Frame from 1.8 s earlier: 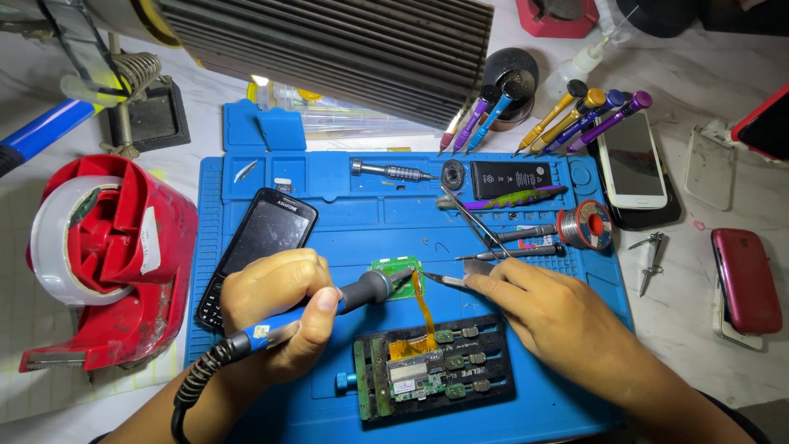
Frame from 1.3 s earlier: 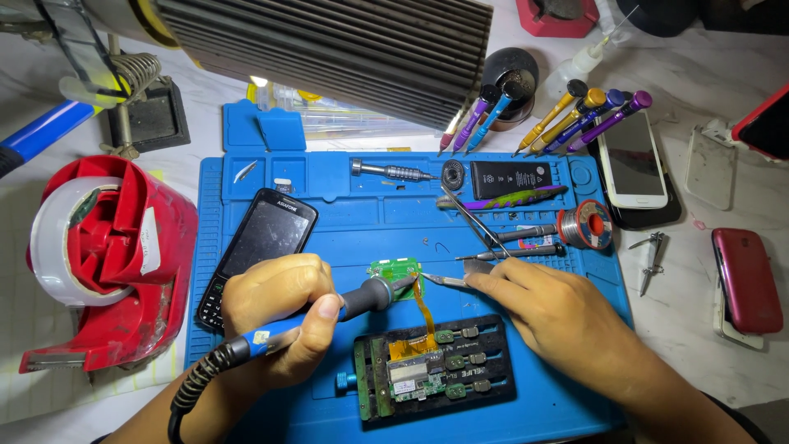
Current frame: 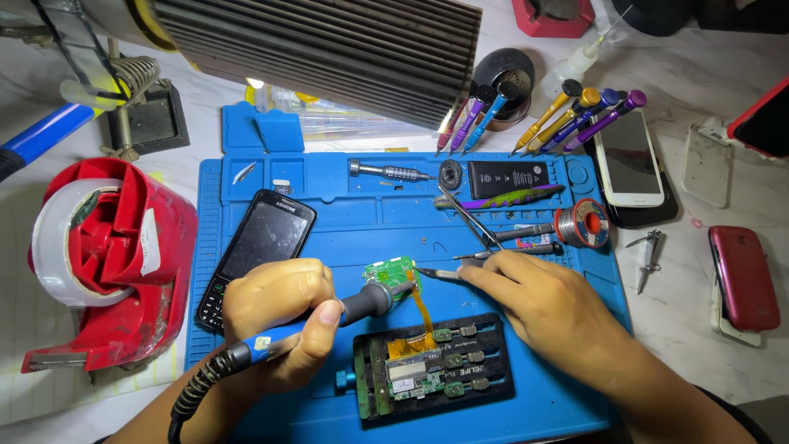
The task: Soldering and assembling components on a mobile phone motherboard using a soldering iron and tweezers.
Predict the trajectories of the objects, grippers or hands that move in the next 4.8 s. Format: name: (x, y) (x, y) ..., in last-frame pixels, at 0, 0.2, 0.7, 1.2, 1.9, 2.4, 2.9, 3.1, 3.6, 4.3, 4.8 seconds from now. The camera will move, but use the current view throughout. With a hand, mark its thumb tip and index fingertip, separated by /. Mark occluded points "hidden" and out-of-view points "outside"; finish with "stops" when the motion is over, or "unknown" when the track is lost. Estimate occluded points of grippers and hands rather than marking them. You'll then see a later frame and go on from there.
left hand: (333, 303)/(329, 324) (333, 303)/(322, 325) (331, 299)/(323, 321) (331, 299)/(324, 321) (331, 297)/(331, 318) (333, 297)/(333, 317) (330, 297)/(331, 318) (333, 296)/(333, 317) (321, 290)/(326, 311) stops

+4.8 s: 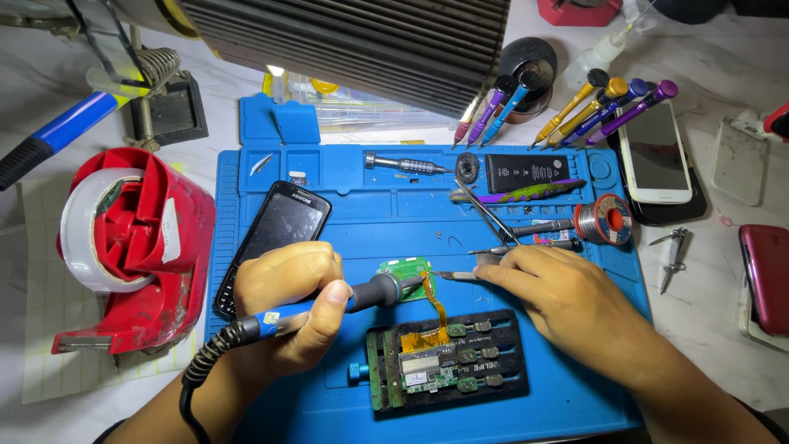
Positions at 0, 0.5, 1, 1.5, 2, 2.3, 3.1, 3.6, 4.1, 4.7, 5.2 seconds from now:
slim metal blade tool: (472, 276) (473, 283) (473, 281) (474, 283) (474, 281) (473, 279) (477, 293) (472, 272) stops
right hand: (510, 287)/(476, 268) (519, 297)/(481, 279) (517, 296)/(482, 278) (517, 296)/(480, 280) (522, 295)/(483, 277) (513, 296)/(478, 273) (520, 304)/(481, 286) (510, 287)/(478, 265) (508, 281)/(481, 264) (491, 283)/(476, 262) (500, 268)/(481, 257)

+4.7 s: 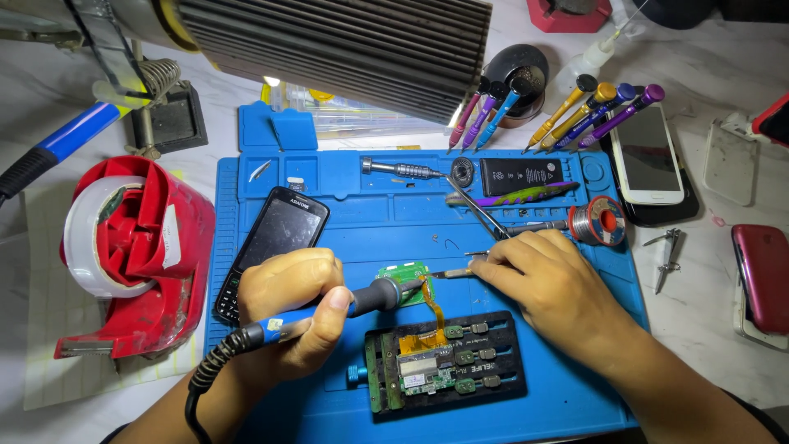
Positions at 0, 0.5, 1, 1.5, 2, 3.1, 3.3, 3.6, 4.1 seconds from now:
metal nail clipper: (481, 216) (478, 215) (478, 215) (479, 218) (463, 226) stops
right hand: (488, 284)/(472, 264) (497, 269)/(477, 259) (489, 265)/(475, 261) (501, 265)/(476, 258) (499, 267)/(475, 262) (500, 273)/(477, 261) (497, 269)/(476, 262) (498, 265)/(478, 260) (495, 271)/(473, 263)

